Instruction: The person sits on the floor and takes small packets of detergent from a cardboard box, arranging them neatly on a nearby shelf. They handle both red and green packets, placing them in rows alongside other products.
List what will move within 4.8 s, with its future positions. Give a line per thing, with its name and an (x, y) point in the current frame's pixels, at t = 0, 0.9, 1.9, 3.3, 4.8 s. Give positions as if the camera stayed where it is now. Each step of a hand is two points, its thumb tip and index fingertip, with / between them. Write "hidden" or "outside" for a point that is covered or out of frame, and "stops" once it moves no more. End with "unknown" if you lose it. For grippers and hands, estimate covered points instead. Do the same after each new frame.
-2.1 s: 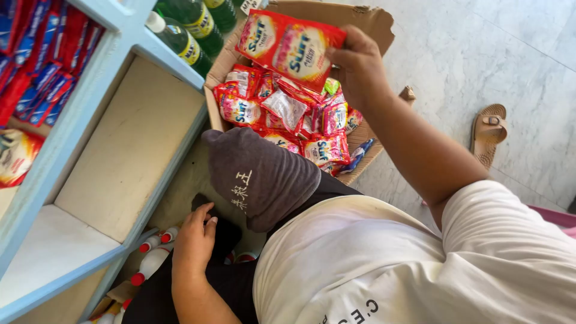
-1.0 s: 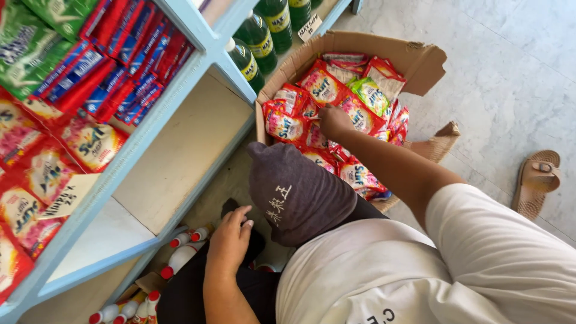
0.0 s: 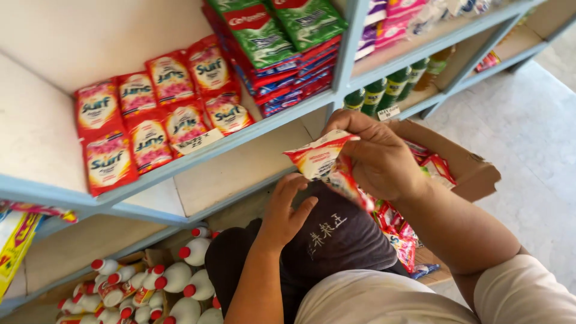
red Surf twin detergent sachet: (328, 167) (280, 215) (290, 215) (293, 239) (266, 194)
left hand: (314, 200)/(307, 183) (268, 227)/(269, 230) (276, 237)/(278, 231) (269, 244)/(266, 246) (259, 244)/(252, 230)
right hand: (343, 144)/(334, 133) (294, 168)/(272, 193) (312, 203)/(312, 191) (303, 236)/(288, 204) (257, 171)/(249, 165)

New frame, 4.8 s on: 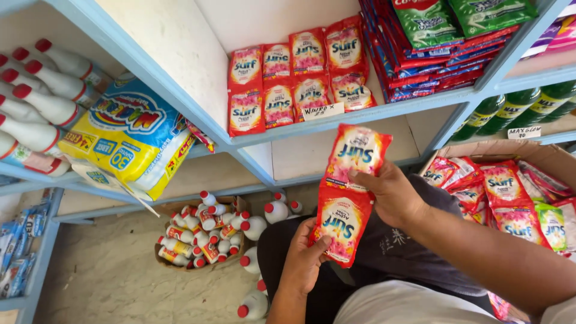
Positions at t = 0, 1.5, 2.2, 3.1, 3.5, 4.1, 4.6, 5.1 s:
red Surf twin detergent sachet: (513, 205) (513, 205) (513, 205) (513, 205) (513, 205) (513, 205) (513, 205) (511, 226)
red Surf twin detergent sachet: (349, 193) (275, 82) (271, 86) (280, 93) stops
left hand: (328, 236)/(324, 221) (262, 127)/(258, 107) (259, 141)/(257, 118) (279, 156)/(285, 150) (332, 171)/(343, 165) (373, 184)/(383, 180) stops
right hand: (353, 170)/(346, 161) (276, 62)/(268, 40) (272, 83)/(262, 68) (505, 190)/(506, 171) (501, 235)/(538, 215) (506, 263)/(525, 263) (512, 244)/(529, 238) (512, 272)/(533, 281)

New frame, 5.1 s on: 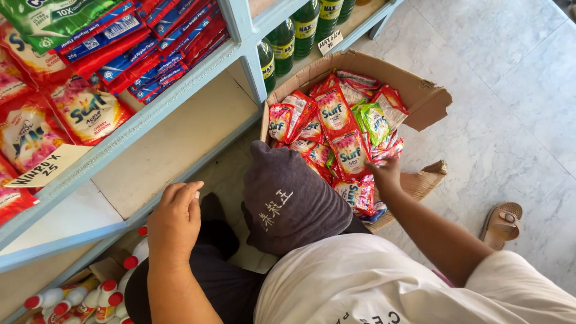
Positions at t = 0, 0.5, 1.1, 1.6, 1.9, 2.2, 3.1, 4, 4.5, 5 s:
red Surf twin detergent sachet: (342, 133) (340, 126) (149, 252) (152, 269) (142, 237) (150, 219) outside (32, 35) (74, 57) (54, 40)
left hand: (194, 194)/(198, 184) (189, 202)/(193, 192) (171, 234)/(150, 217) (171, 240)/(162, 218) (139, 231)/(143, 222) (131, 223)/(138, 218) (118, 195)/(112, 188) (73, 110)/(39, 90) (19, 144)/outside outside
right hand: (366, 161)/(382, 157) (356, 133)/(360, 129) (191, 195)/(195, 184) (148, 229)/(156, 216) (147, 175)/(143, 182) (179, 215)/(167, 199) outside outside (39, 42)/outside (52, 94)/(40, 62)

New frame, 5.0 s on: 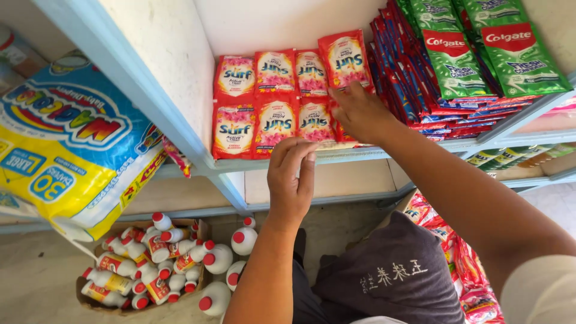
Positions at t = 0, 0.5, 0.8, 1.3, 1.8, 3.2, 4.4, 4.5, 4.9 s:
red Surf twin detergent sachet: (349, 83) (347, 87) (354, 101) (363, 100) (375, 105) stops
green Surf twin detergent sachet: (488, 259) (488, 259) (488, 259) (488, 259) (488, 259) (488, 259) (538, 240) (530, 239) (411, 234)
left hand: (313, 152)/(315, 144) (322, 169)/(326, 161) (328, 179)/(331, 171) (325, 174)/(329, 165) (335, 179)/(341, 171) (379, 203)/(383, 204) (377, 211)/(382, 206) (375, 214)/(379, 209) (369, 232)/(372, 213)
right hand: (332, 111)/(334, 89) (341, 76)/(331, 65) (318, 68)/(328, 45) (338, 55)/(339, 46) (399, 229)/(397, 182) (509, 317)/(499, 298) (560, 245)/(561, 241) (560, 238)/(560, 225) (430, 235)/(418, 218)

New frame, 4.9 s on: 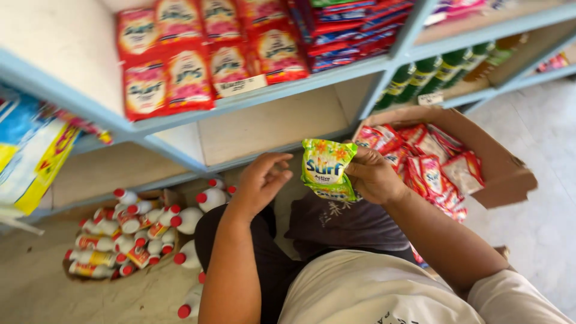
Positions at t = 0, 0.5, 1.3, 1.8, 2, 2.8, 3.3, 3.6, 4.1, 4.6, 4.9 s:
green Surf twin detergent sachet: (328, 169) (300, 176) (305, 175) (311, 165) (309, 167) (225, 9) (224, 15) (235, 32) (243, 40) stops
left hand: (289, 175)/(289, 157) (291, 179)/(284, 160) (284, 164)/(281, 161) (289, 171)/(284, 163) (287, 169)/(280, 154) (225, 82)/(211, 66) (218, 76)/(200, 53) (226, 85)/(222, 69) (225, 92)/(222, 73) (202, 106)/(198, 81) (209, 111)/(210, 88)
right hand: (344, 166)/(332, 152) (306, 174)/(301, 156) (314, 166)/(307, 159) (309, 167)/(302, 154) (303, 178)/(302, 155) (210, 2)/outside outside (229, 1)/outside (223, 36)/(209, 6) (202, 55)/(183, 35) (214, 51)/(181, 32)

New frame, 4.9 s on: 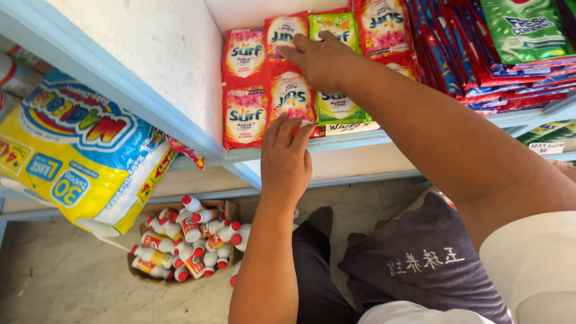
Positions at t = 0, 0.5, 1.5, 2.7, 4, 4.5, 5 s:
green Surf twin detergent sachet: hidden hidden (556, 273) (484, 254) (566, 251) (458, 263) (395, 228)
left hand: (302, 146)/(310, 125) (302, 143)/(307, 123) (306, 166)/(304, 154) (368, 204)/(371, 195) (367, 221)/(371, 207) (361, 228)/(365, 211) (379, 233)/(365, 226)
right hand: (310, 75)/(280, 51) (282, 88)/(269, 62) (575, 222)/(575, 199) (491, 268)/(482, 253) outside (468, 221)/(452, 223) (438, 188)/(401, 190)

